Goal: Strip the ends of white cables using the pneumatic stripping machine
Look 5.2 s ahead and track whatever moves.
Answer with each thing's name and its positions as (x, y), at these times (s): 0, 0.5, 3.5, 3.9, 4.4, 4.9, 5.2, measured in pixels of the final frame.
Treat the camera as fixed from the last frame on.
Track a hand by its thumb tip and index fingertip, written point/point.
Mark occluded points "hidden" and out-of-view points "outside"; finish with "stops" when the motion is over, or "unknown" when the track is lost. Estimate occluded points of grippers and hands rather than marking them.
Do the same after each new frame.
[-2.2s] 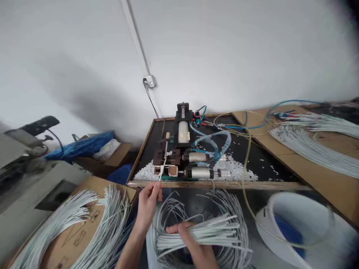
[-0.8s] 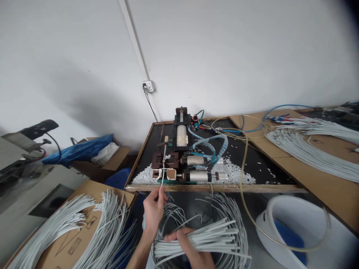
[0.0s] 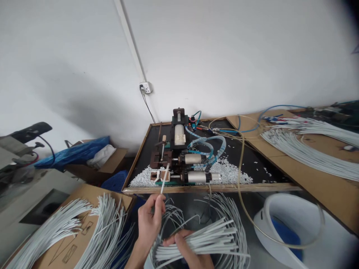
bundle of white cables: (197, 241) hidden (205, 236) (202, 233) (198, 235) stops
white cable: (163, 188) (194, 223) hidden hidden hidden hidden hidden
white cable: hidden hidden (198, 216) (192, 212) (163, 184) (158, 181) (158, 180)
left hand: (162, 196)/(167, 200) (189, 227)/(191, 237) (190, 221)/(194, 230) (188, 218)/(189, 222) (160, 190)/(167, 189) (160, 184)/(162, 185) (161, 184)/(162, 186)

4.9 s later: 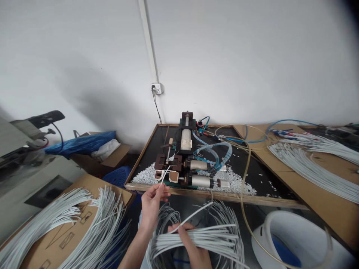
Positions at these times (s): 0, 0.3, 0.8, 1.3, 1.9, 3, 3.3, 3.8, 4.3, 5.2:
white cable: (191, 217) (191, 216) (191, 217) (191, 216) (190, 217) (165, 182) (164, 182) (164, 182) (163, 182) hidden
left hand: (164, 184)/(165, 186) (165, 184)/(166, 186) (168, 183)/(166, 185) (164, 183)/(167, 185) (189, 219)/(194, 228) (167, 186)/(170, 189) (167, 185)/(169, 190) (167, 186)/(168, 190) (166, 186)/(168, 186) (173, 195)/(180, 196)

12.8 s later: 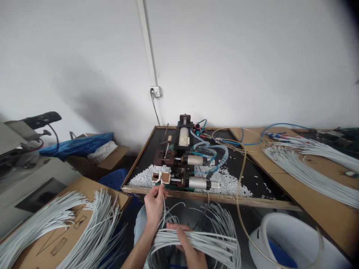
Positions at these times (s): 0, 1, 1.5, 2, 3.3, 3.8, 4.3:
white cable: hidden hidden (196, 221) (175, 186) (161, 184) stops
left hand: (163, 184)/(166, 193) (193, 238)/(198, 240) (188, 222)/(189, 231) (169, 192)/(174, 197) (164, 188)/(166, 192) stops

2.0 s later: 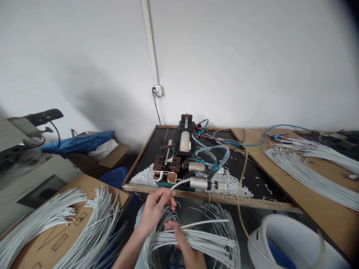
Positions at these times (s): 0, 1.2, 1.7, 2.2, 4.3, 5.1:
white cable: (176, 185) (162, 183) (162, 184) (161, 185) hidden hidden
white cable: (199, 223) (200, 225) (200, 225) (199, 224) (162, 184) (162, 184)
left hand: (170, 191)/(176, 197) (165, 187)/(167, 191) stops

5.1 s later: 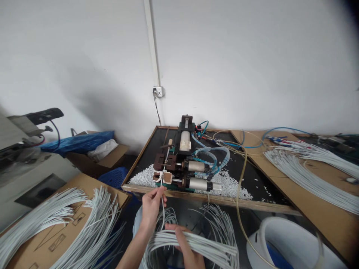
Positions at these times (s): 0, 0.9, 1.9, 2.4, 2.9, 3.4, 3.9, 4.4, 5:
bundle of white cables: (194, 243) (194, 243) (194, 244) (194, 243) (193, 242) (193, 243) (196, 253) (193, 266) (196, 250)
white cable: (162, 185) (162, 185) (162, 185) (161, 185) (168, 190) (169, 191) (183, 200) (190, 202) (184, 199)
left hand: (165, 187)/(167, 191) (166, 188)/(169, 192) (166, 187)/(168, 191) (164, 188)/(167, 191) (167, 201)/(171, 202) (167, 202)/(172, 200) (179, 210)/(185, 213) (184, 215)/(190, 206) (189, 232)/(190, 239)
right hand: (179, 224)/(166, 226) (178, 224)/(165, 227) (177, 227)/(167, 228) (177, 226)/(167, 228) (177, 223)/(167, 227) (177, 226)/(166, 230) (171, 236)/(164, 241) (162, 244)/(152, 249) (168, 236)/(167, 224)

